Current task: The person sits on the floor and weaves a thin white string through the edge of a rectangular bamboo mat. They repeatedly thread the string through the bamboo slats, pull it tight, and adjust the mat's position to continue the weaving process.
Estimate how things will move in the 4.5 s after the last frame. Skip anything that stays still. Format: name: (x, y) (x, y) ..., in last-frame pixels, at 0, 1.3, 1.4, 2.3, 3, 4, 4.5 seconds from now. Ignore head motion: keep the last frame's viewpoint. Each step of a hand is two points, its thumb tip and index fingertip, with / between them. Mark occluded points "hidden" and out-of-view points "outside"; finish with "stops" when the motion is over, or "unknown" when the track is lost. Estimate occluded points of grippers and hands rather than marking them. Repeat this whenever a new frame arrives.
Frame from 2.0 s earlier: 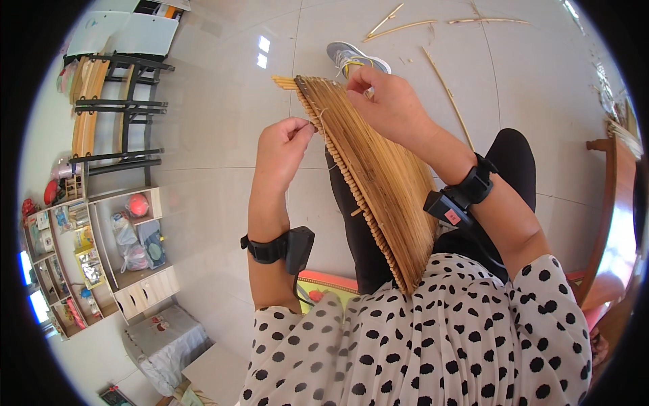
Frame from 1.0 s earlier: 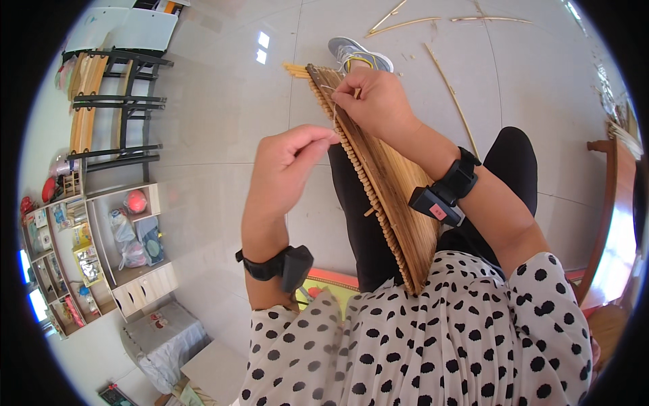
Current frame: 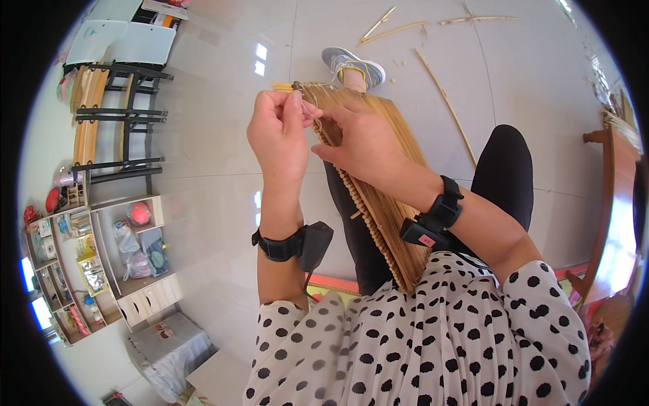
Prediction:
thin white string: (307, 110) (318, 150) (334, 159) (352, 208) (352, 201) (346, 208) (346, 207)
left hand: (295, 93)/(297, 102) (255, 156)/(255, 155) (269, 168)/(264, 158) (336, 230)/(337, 226) (354, 233)/(334, 189) (312, 207)/(308, 196) (340, 215)/(344, 225)
right hand: (321, 149)/(327, 119) (342, 151)/(342, 148) (351, 155)/(350, 151) (375, 195)/(373, 194) (356, 206)/(350, 204) (352, 219)/(353, 216) (353, 210)/(353, 207)

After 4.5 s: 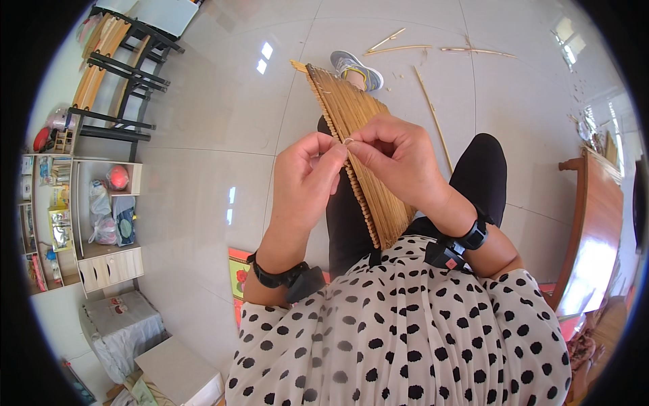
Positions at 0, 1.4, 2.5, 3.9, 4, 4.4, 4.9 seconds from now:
thin white string: (347, 143) (349, 143) (329, 145) (325, 115) (320, 114) (327, 99) (327, 95)
left hand: (342, 147)/(342, 158) (336, 148)/(335, 146) (320, 141)/(319, 138) (318, 119)/(321, 122) (313, 116)/(315, 119) (319, 103)/(316, 105) (322, 98)/(316, 100)
right hand: (352, 148)/(351, 147) (352, 144)/(349, 149) (346, 135)/(341, 135) (345, 119)/(342, 119) (348, 114)/(347, 113) (349, 103)/(351, 99) (347, 101)/(348, 96)

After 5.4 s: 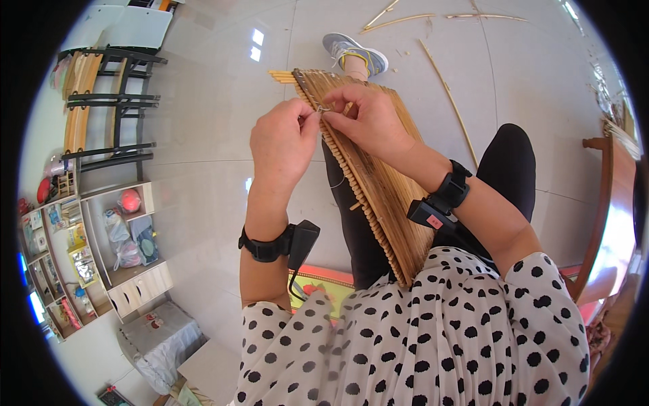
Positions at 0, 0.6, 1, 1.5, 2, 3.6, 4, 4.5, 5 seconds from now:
rectangular bamboo mat: (376, 175) (376, 175) (376, 175) (376, 175) (376, 175) (376, 179) (379, 188) (377, 174) (380, 164)
thin white string: (321, 111) (306, 119) (313, 126) (302, 113) (298, 112) (295, 113) (314, 106) (276, 133) hidden
left hand: (312, 116)/(305, 117) (301, 132)/(293, 130) (301, 146)/(298, 149) (280, 126)/(276, 129) (276, 122)/(273, 125) (263, 97)/(273, 106) (286, 87)/(294, 101) (249, 101)/(258, 113) (318, 84)/(318, 102)
right hand: (328, 116)/(328, 101) (325, 108)/(328, 103) (327, 105)/(329, 101) (334, 112)/(327, 89) (326, 105)/(326, 99) (328, 107)/(343, 101) (326, 136)/(336, 118) (338, 121)/(347, 109) (406, 174)/(408, 166)

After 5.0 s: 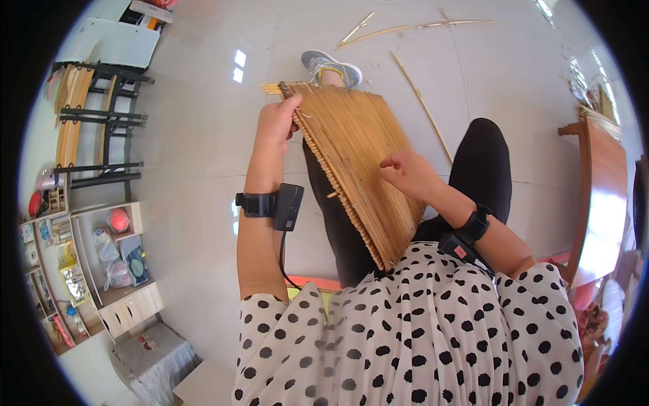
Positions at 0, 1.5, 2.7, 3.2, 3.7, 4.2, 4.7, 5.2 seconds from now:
rectangular bamboo mat: (357, 162) (436, 126) (469, 147) (460, 120) (453, 115) (463, 135) (472, 137) (498, 130)
thin white string: hidden hidden hidden hidden hidden (257, 183) (385, 161) (396, 124)
left hand: (298, 94)/(299, 111) (374, 185)/(368, 175) (330, 229)/(327, 229) (325, 227)/(322, 229) (338, 215)/(336, 217) (248, 171)/(257, 176) (350, 154)/(370, 158) (324, 120)/(404, 87)
right hand: (383, 173)/(385, 166) (454, 122)/(450, 120) (497, 112)/(491, 113) (496, 128)/(491, 129) (486, 128)/(484, 131) (474, 112)/(474, 116) (472, 120)/(475, 125) (493, 100)/(496, 88)

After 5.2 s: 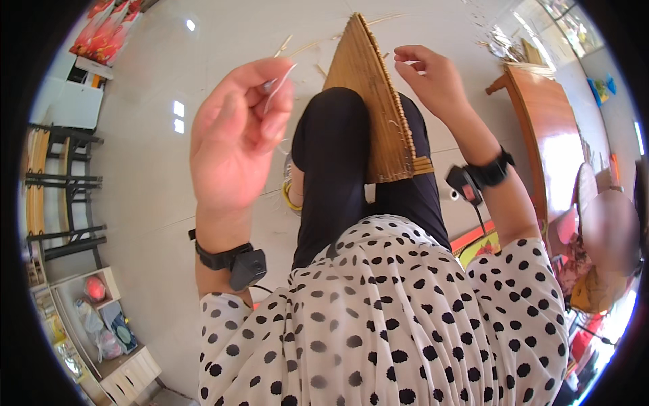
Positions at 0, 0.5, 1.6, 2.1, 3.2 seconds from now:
thin white string: (276, 89) (310, 63) (369, 137) (401, 132) (385, 122)
left hand: (218, 94)/(282, 66) (228, 47)/(318, 19) (266, 126)/(262, 111) (400, 141)/(397, 120) (373, 146)/(384, 106)
right hand: (392, 69)/(394, 59) (322, 159)/(317, 129) (417, 135)/(416, 129) (415, 137)/(417, 130) (392, 116)/(386, 115)

